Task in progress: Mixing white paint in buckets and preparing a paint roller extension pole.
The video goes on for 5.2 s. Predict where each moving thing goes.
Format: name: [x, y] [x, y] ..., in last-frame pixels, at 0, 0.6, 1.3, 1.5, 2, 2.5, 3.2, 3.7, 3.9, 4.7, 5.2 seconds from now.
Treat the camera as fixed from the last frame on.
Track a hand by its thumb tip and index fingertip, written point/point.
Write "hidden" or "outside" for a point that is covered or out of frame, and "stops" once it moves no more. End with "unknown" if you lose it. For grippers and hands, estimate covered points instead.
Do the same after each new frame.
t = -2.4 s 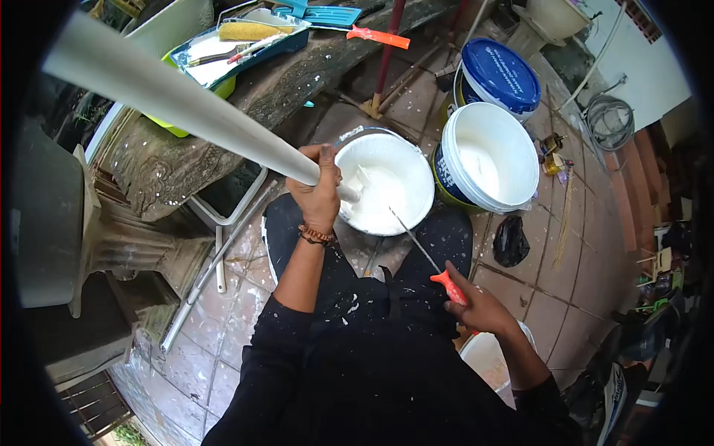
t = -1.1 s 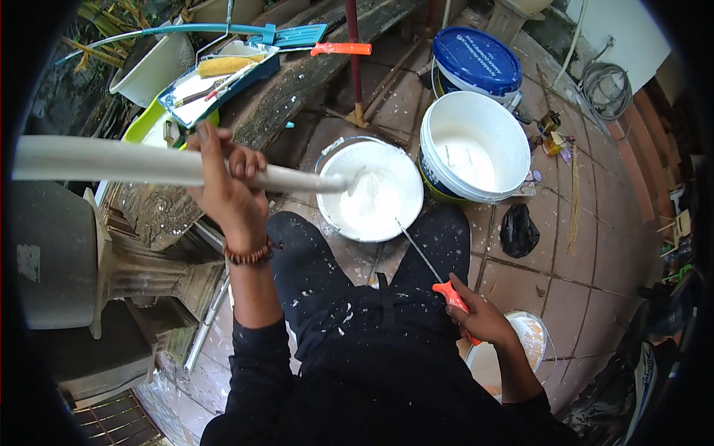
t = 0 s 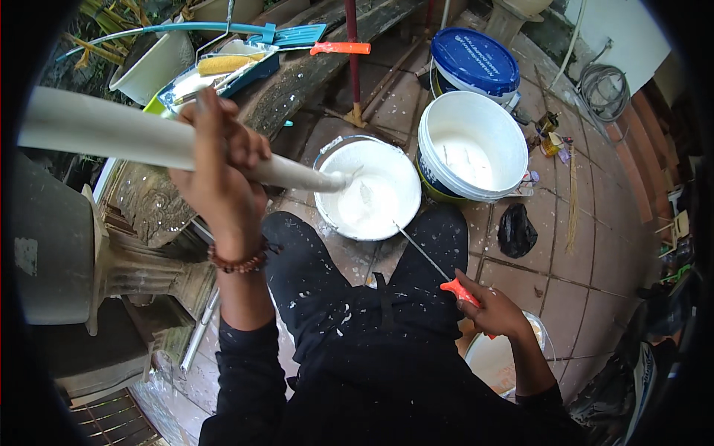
long white plastic pipe: [178, 145] [192, 94] [359, 36] [428, 29] [447, 39] [437, 62] stops
orange-handled metal roller frame without sleeve: [431, 261] [427, 260] [424, 260] [421, 260] [415, 263] [414, 258] [431, 246] [411, 247] [419, 242] [405, 257] [418, 240]
left hand: [200, 97]/[221, 114] [219, 44]/[233, 65] [400, 2]/[409, 29] [477, 46]/[474, 66] [479, 107]/[453, 95] [444, 116]/[427, 100] [416, 257]/[421, 218] [301, 211]/[286, 197] [311, 208]/[301, 197] [308, 188]/[303, 207] [305, 193]/[305, 204]
right hand: [461, 306]/[461, 273] [454, 306]/[458, 273] [444, 305]/[447, 271] [441, 305]/[445, 270] [432, 307]/[436, 272] [435, 307]/[444, 269] [471, 289]/[472, 268] [455, 298]/[455, 272] [464, 295]/[463, 271] [452, 304]/[450, 279] [471, 290]/[470, 262]

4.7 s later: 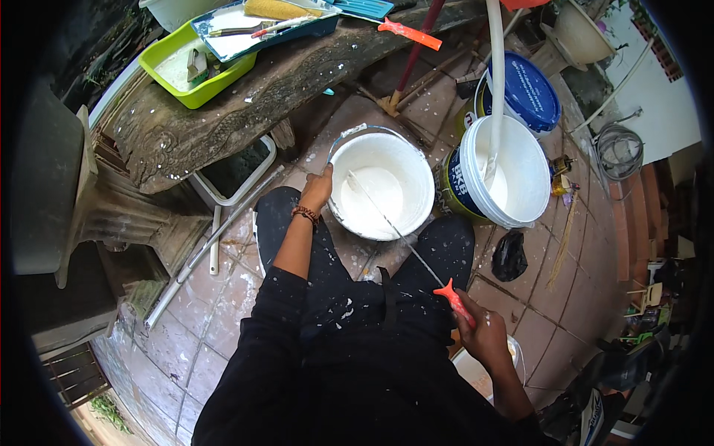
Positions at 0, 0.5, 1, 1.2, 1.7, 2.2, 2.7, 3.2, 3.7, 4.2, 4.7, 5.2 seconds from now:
orange-handled metal roller frame without sleeve: [422, 261] [437, 248] [439, 258] [426, 257] [433, 242] [448, 242] [421, 245] [442, 239] [440, 238] [421, 242] [443, 239] [425, 256]
right hand: [457, 316]/[460, 292] [477, 306]/[482, 281] [484, 315]/[487, 296] [473, 312]/[466, 308] [474, 286]/[477, 270] [514, 274]/[515, 260] [458, 292]/[463, 276] [493, 276]/[496, 259] [490, 274]/[492, 258] [457, 292]/[462, 273] [499, 288]/[510, 277] [458, 320]/[467, 297]

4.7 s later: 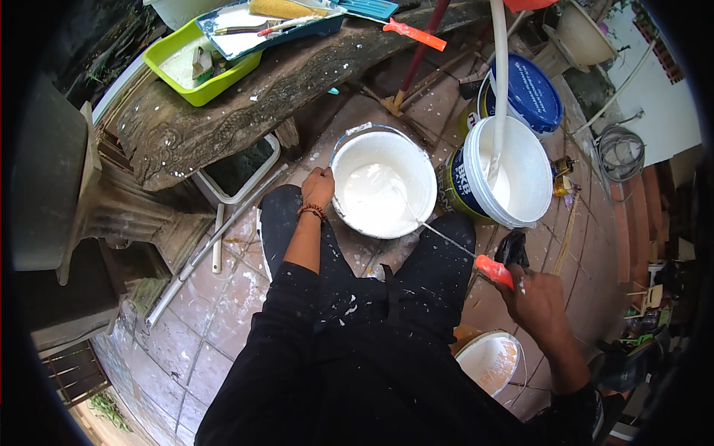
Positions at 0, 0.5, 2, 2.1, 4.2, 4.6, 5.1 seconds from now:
orange-handled metal roller frame without sleeve: [447, 239] [429, 255] [436, 259] stops
right hand: [502, 287]/[513, 276] [461, 319]/[470, 296] [468, 321]/[471, 292] [469, 323]/[471, 294] [465, 318]/[469, 290] stops

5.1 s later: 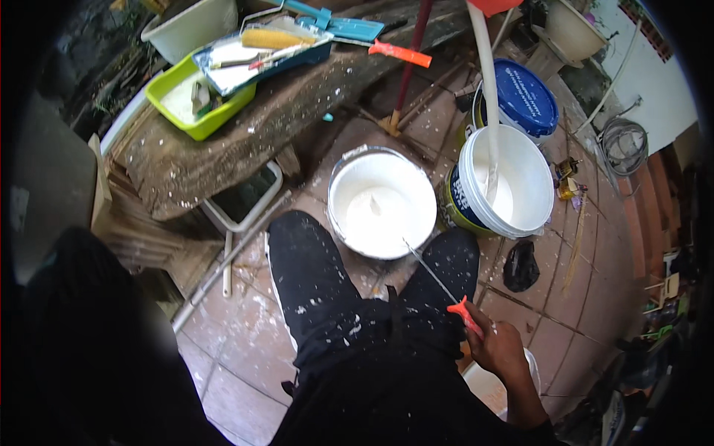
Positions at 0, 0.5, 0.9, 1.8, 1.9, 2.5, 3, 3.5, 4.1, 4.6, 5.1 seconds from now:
orange-handled metal roller frame without sleeve: [434, 275] [442, 275] [428, 280] [426, 272] [435, 269] [426, 281] [435, 264] [442, 277] [424, 274] [417, 278] [445, 280]
left hand: [259, 335]/[273, 304] [221, 332]/[240, 298] [374, 209]/[377, 196] [414, 260]/[413, 255] [423, 258]/[422, 253] [412, 271]/[410, 266] [423, 254]/[420, 248] [432, 270]/[431, 264] [414, 261]/[413, 255] [405, 268]/[406, 261] [433, 274]/[432, 268]
right hand: [468, 332]/[470, 301] [473, 328]/[475, 299] [467, 336]/[468, 306] [453, 329]/[456, 300] [460, 327]/[463, 297] [465, 332]/[464, 304] [467, 317]/[464, 292] [477, 331]/[477, 303] [449, 332]/[454, 303] [450, 329]/[451, 304] [491, 331]/[489, 302]

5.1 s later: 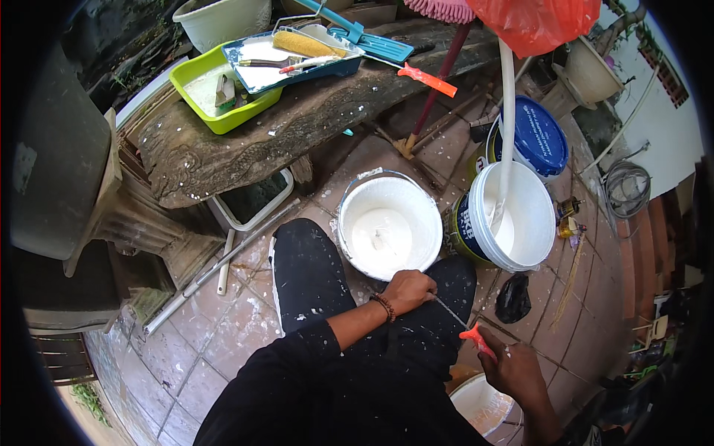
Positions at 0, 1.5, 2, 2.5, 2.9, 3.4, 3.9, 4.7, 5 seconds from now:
orange-handled metal roller frame without sleeve: [443, 306] [426, 309] [434, 295] [444, 289] [438, 307] [434, 295] [449, 306] [421, 272] [413, 281]
left hand: [431, 298]/[431, 292] [414, 300]/[412, 294] [421, 287]/[419, 282] [433, 281]/[430, 277] [428, 299]/[426, 294] [422, 287]/[421, 280] [437, 300]/[437, 293] [411, 264]/[409, 258] [406, 279]/[406, 273]
right hand: [482, 358]/[484, 330] [465, 357]/[465, 329] [471, 344]/[470, 319] [472, 346]/[473, 322] [476, 359]/[477, 334] [462, 351]/[466, 323] [497, 357]/[501, 331] [467, 323]/[466, 307] [466, 349]/[450, 350]

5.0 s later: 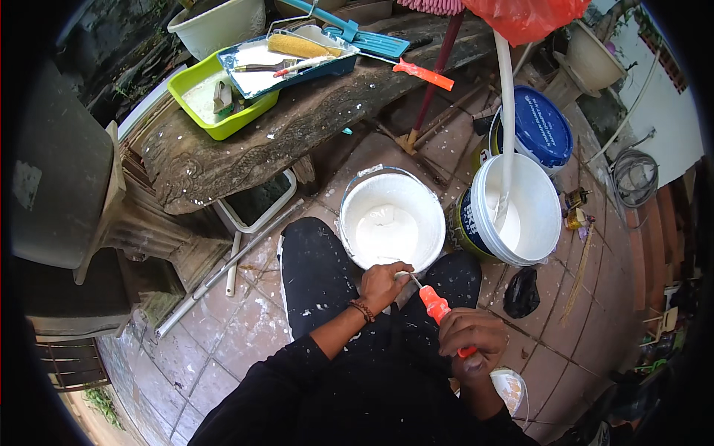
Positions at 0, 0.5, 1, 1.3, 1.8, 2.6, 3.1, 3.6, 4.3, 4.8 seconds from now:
left hand: [409, 276]/[410, 270] [408, 278]/[409, 273] [406, 270]/[406, 263] [410, 282]/[412, 276] [403, 272]/[405, 265] [398, 262]/[400, 256] [415, 284]/[416, 279] [401, 266]/[402, 259] [408, 278]/[409, 273] [402, 281]/[402, 276]
right hand: [462, 349]/[447, 349] [436, 352]/[452, 360] [427, 354]/[435, 359] [454, 340]/[456, 354] [422, 352]/[432, 361] [425, 325]/[433, 339] [469, 326]/[470, 346] [422, 348]/[430, 356] [450, 316]/[451, 334] [432, 342]/[441, 353]

